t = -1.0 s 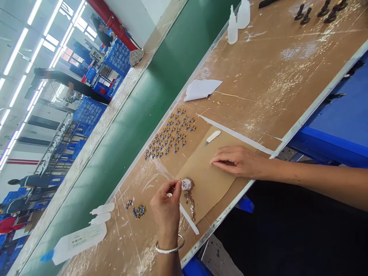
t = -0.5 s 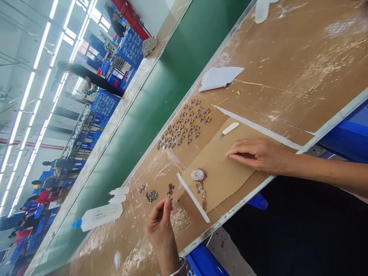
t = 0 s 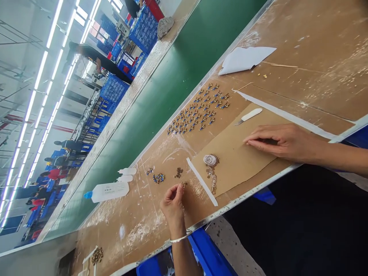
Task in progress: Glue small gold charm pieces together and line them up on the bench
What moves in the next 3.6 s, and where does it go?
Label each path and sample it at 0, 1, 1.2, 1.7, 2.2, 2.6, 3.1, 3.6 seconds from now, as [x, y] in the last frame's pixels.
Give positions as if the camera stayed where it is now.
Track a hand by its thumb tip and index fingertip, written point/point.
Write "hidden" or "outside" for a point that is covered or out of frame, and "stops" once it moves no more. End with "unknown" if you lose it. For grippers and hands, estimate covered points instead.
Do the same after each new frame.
left hand: [182, 187]/[181, 188] [179, 187]/[180, 187] [179, 186]/[181, 186] [179, 190]/[181, 189] [182, 190]/[184, 191] [181, 186]/[182, 187] [182, 189]/[183, 190] [105, 263]/[112, 263]
right hand: [252, 143]/[246, 148] [247, 151]/[245, 149] stops

